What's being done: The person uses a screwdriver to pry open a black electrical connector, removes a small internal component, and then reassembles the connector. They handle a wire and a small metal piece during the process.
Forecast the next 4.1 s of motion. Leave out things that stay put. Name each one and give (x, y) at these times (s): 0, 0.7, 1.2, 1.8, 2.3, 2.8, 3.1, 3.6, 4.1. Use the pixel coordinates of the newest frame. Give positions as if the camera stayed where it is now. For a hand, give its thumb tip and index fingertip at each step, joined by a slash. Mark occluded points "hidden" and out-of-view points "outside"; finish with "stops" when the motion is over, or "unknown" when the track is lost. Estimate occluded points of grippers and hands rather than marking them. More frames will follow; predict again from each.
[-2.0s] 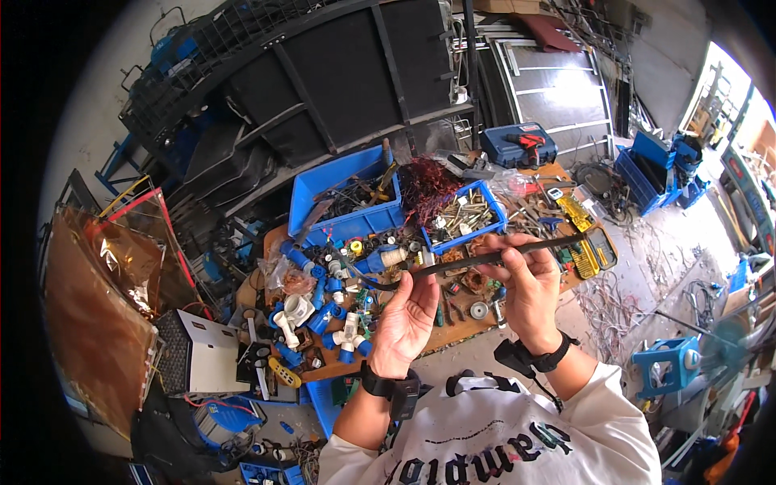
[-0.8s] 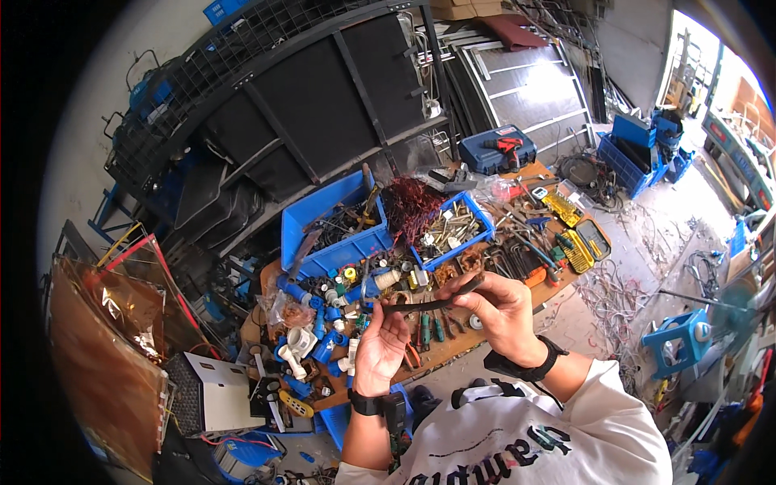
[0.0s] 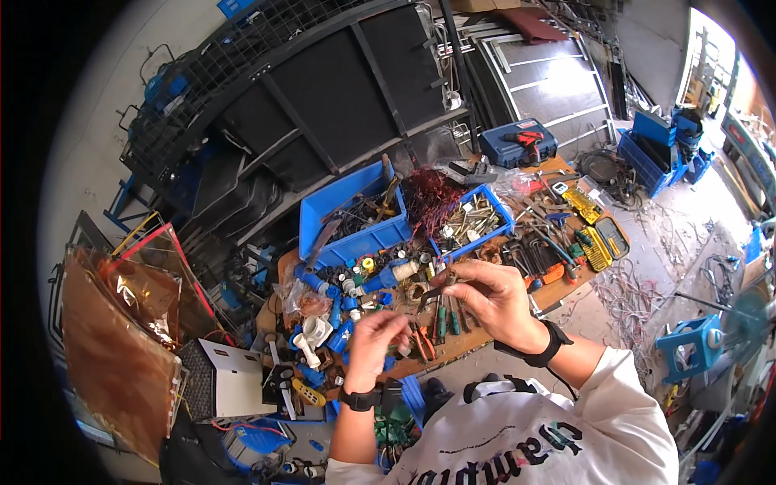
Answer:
black cable with colored wire ends: (430, 295) (422, 297) (421, 303) (426, 307) (419, 311) (360, 316) (357, 320) (305, 336) (295, 342)
left hand: (399, 318)/(409, 320) (407, 294)/(403, 286) (406, 302)/(402, 290) (405, 309)/(396, 280) (362, 321)/(369, 324) (352, 316)/(362, 309) (308, 311)/(316, 309) (253, 327)/(252, 323) (240, 336)/(234, 324)
right hand: (450, 288)/(446, 280) (430, 309)/(429, 295) (430, 312)/(429, 298) (440, 305)/(437, 294) (471, 263)/(466, 257) (398, 269)/(397, 262) (390, 277)/(389, 267) (372, 282)/(374, 275) (370, 291)/(369, 284)

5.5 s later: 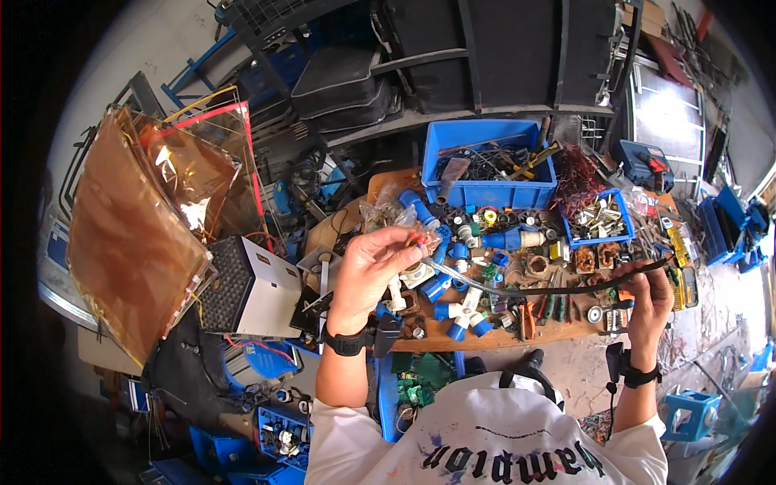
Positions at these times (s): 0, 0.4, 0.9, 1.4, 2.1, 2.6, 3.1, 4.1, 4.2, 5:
black cable with colored wire ends: (533, 291) (531, 289) (527, 291) (526, 295) (523, 299) (522, 302) (525, 304) stops
left hand: (419, 254)/(421, 240) (411, 239)/(408, 225) (401, 232)/(393, 217) (396, 236)/(394, 220) (390, 237)/(393, 224) (396, 245)/(395, 227) (413, 250)/(405, 228) (426, 261)/(424, 243) (426, 261)/(425, 243) (416, 257)/(421, 245)
right hand: (639, 272)/(634, 265) (640, 269)/(635, 262) (644, 270)/(640, 261) (649, 271)/(646, 262) (648, 269)/(645, 258) (644, 268)/(641, 257) (641, 272)/(639, 261) (630, 279)/(626, 269) (630, 279)/(626, 269) (628, 285)/(624, 278)

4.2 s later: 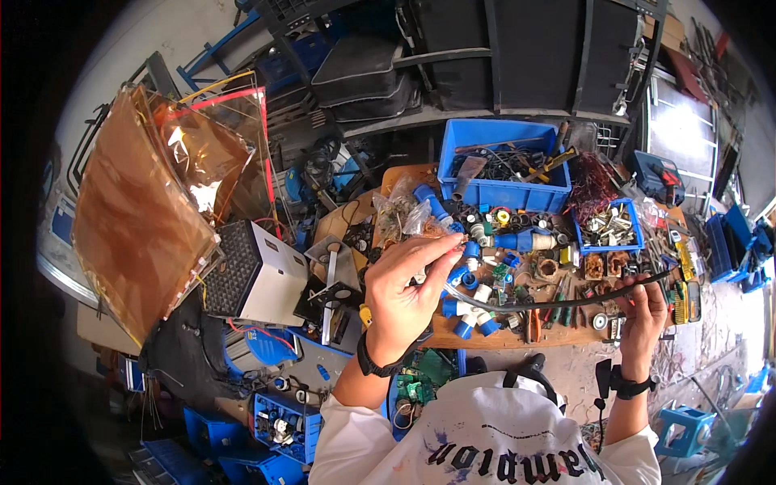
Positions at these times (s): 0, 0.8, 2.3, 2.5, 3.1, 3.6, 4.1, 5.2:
black cable with colored wire ends: (543, 306) (544, 308) (646, 462) (636, 464) hidden hidden hidden hidden
left hand: (451, 253)/(452, 235) (441, 248)/(447, 237) (582, 273)/(576, 263) (573, 279)/(564, 270) (574, 286)/(565, 274) (501, 296)/(494, 287) (474, 310)/(471, 303) (496, 327)/(488, 318)
right hand: (641, 286)/(638, 276) (639, 291)/(636, 285) (662, 470)/(661, 471) (653, 477)/(651, 479) (635, 464)/(633, 465) (666, 417)/(664, 416) (705, 373)/(710, 367) (572, 339)/(569, 338)

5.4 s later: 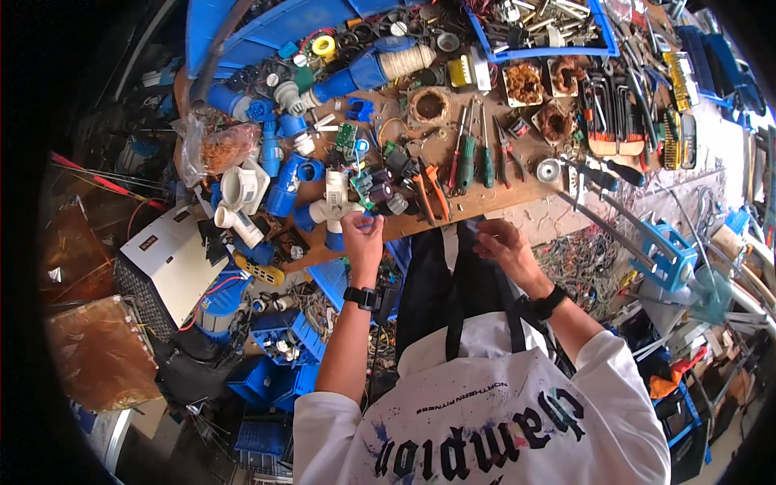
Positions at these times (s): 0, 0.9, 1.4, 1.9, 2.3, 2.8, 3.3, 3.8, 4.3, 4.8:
left hand: (379, 217)/(363, 215) (372, 245)/(363, 244) (370, 253)/(364, 248) (371, 241)/(365, 240) (396, 222)/(390, 219) (427, 209)/(419, 215) (396, 212)/(396, 213) (423, 220)/(417, 224) (400, 226)/(397, 229) (372, 202)/(348, 194)
right hand: (482, 234)/(478, 229) (478, 213)/(473, 205) (471, 232)/(462, 221) (475, 228)/(469, 220) (472, 237)/(466, 231) (502, 248)/(494, 244) (517, 241)/(508, 237) (511, 242)/(503, 238) (512, 213)/(508, 202) (500, 202)/(508, 188)

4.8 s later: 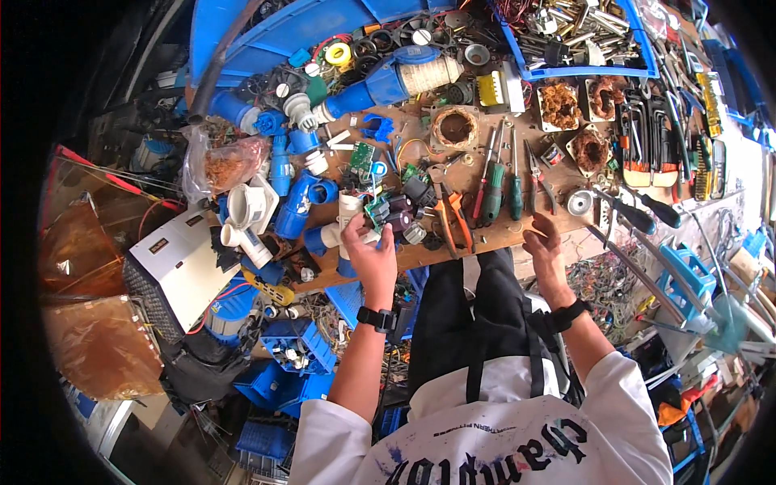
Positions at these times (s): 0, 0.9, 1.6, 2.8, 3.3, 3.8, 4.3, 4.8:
black electrical connector: (416, 188) (425, 190) (355, 260) (284, 411) (288, 435) (314, 423) outside outside
green-handled screwdriver: (515, 179) (515, 179) (516, 179) (565, 296) (469, 378) (480, 438) outside hidden
left hand: (389, 227)/(363, 217) (420, 204)/(419, 175) (366, 270)/(359, 251) (291, 420)/(272, 383) (300, 445)/(285, 413) (345, 434)/(326, 414) outside outside
right hand: (527, 233)/(536, 217) (512, 232)/(514, 223) (506, 213)/(526, 188) (555, 292)/(550, 287) (483, 361)/(488, 356) (492, 420)/(495, 397) outside unknown

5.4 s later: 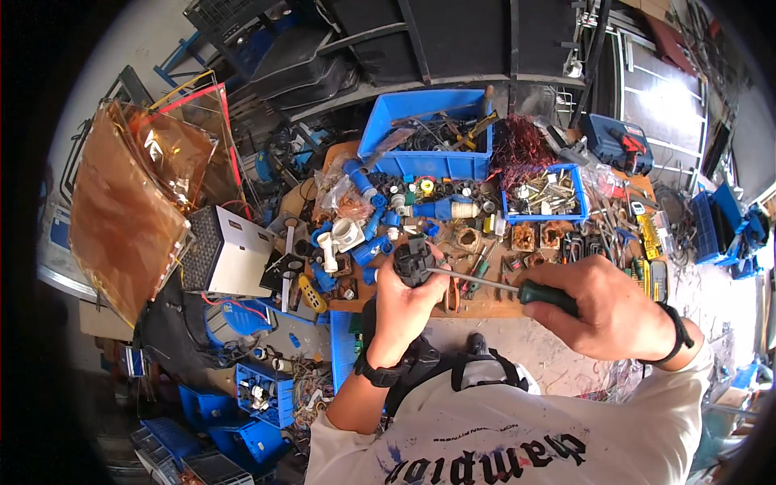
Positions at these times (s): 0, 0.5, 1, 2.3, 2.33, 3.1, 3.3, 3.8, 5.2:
black electrical connector: (413, 262) (388, 247) (389, 238) (379, 245) (379, 245) (392, 244) (390, 247) (385, 245) (383, 250)
green-handled screwdriver: (524, 291) (482, 291) (480, 273) (472, 278) (471, 278) (485, 266) (478, 268) (462, 275) (470, 271)
left hand: (446, 272)/(436, 260) (418, 241)/(408, 237) (419, 234)/(409, 232) (406, 243)/(396, 244) (407, 243)/(397, 243) (416, 251)/(410, 250) (413, 255)/(407, 252) (412, 246)/(404, 243) (413, 253)/(405, 255)
right hand: (538, 312)/(534, 292) (487, 310)/(483, 290) (482, 292)/(476, 283) (473, 297)/(465, 290) (474, 293)/(463, 291) (494, 288)/(485, 257) (487, 289)/(484, 267) (472, 271)/(455, 288) (465, 279)/(470, 275)

